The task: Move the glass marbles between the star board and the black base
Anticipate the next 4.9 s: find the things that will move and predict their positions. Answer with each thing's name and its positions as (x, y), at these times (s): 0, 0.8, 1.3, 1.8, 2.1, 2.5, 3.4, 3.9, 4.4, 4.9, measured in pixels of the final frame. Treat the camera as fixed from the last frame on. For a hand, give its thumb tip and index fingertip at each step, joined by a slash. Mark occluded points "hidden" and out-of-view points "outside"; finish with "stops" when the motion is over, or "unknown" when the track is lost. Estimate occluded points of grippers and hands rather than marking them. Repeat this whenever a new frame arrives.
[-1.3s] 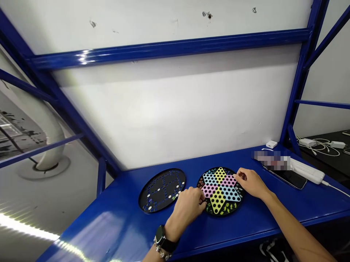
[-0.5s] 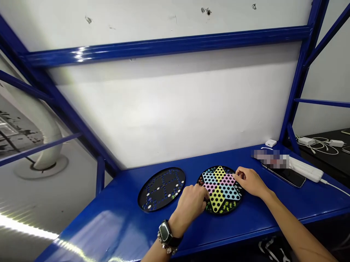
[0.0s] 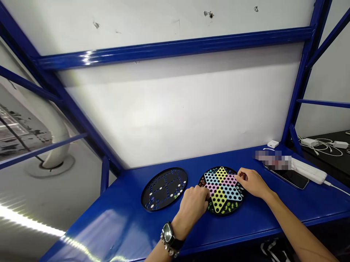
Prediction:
left hand: (202, 202)/(207, 199) (203, 199)/(207, 199) (179, 186)/(180, 190) (203, 199)/(206, 196) (209, 209)/(211, 203) (210, 212)/(212, 202) (211, 214)/(212, 208) (216, 219)/(214, 213) (217, 221)/(216, 214) (216, 222)/(216, 216)

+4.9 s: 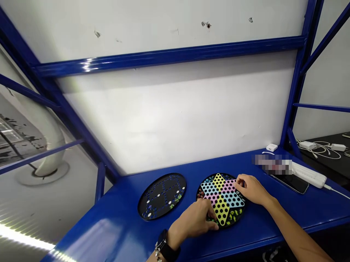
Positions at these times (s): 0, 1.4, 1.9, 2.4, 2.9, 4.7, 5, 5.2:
green glass marbles: hidden (209, 216) (209, 216) (209, 216) hidden hidden hidden (183, 199)
right hand: (235, 183)/(240, 189) (237, 185)/(241, 191) (236, 183)/(239, 188) (235, 184)/(238, 190) (214, 221)/(207, 227) (210, 231)/(210, 236) unknown

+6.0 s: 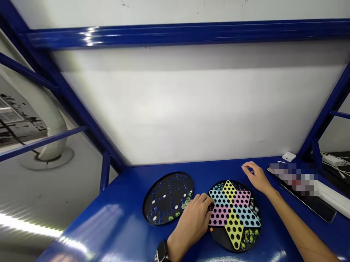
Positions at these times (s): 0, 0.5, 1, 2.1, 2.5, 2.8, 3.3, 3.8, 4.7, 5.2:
red glass marbles: hidden hidden hidden hidden hidden hidden (205, 198) (189, 191) hidden hidden
left hand: (208, 210)/(212, 207) (204, 206)/(207, 205) (203, 205)/(208, 208) (207, 204)/(210, 200) (206, 204)/(207, 201) (205, 204)/(206, 200) (206, 203)/(203, 207) (194, 190)/(190, 195) (205, 206)/(210, 201) (204, 203)/(207, 204)
right hand: (242, 169)/(240, 171) (239, 174)/(239, 179) (235, 180)/(239, 187) stops

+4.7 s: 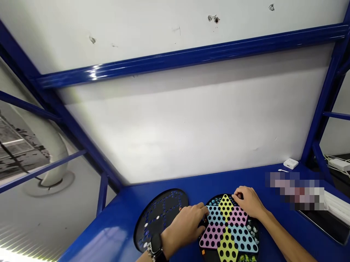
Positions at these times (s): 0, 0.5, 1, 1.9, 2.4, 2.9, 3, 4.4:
left hand: (200, 227)/(206, 220) (199, 224)/(203, 225) (198, 236)/(203, 235) (182, 205)/(181, 206) (195, 197)/(199, 198) (216, 201)/(213, 205) (216, 201)/(214, 204) (207, 200)/(214, 199)

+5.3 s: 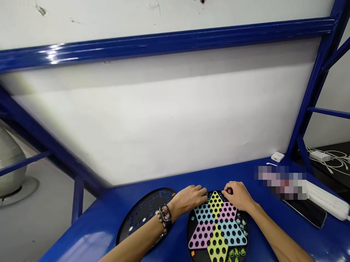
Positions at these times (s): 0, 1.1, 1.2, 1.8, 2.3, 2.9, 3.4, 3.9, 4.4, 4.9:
blue glass marbles: (207, 196) (208, 196) (208, 196) (163, 203) hidden hidden hidden (174, 204) stops
left hand: (203, 197)/(202, 201) (207, 194)/(204, 198) (207, 194)/(204, 198) (164, 203)/(163, 204) (186, 198)/(191, 196) (202, 203)/(205, 202) (199, 197)/(203, 197) (169, 201)/(171, 204) (220, 197)/(224, 195) (222, 191)/(222, 196)
right hand: (223, 189)/(228, 197) (224, 189)/(228, 196) (223, 189)/(229, 196) (224, 190)/(229, 197) (224, 190)/(229, 198) (224, 190)/(229, 197) (223, 190)/(229, 197) (223, 190)/(229, 198) (228, 178)/(226, 191) (226, 180)/(231, 194)

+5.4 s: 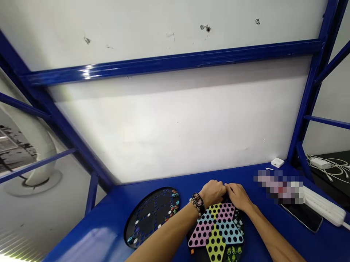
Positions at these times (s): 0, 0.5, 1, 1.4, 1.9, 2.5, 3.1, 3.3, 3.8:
left hand: (221, 195)/(221, 197) (173, 199)/(172, 201) (192, 246)/(193, 249) (194, 248)/(192, 252) unknown

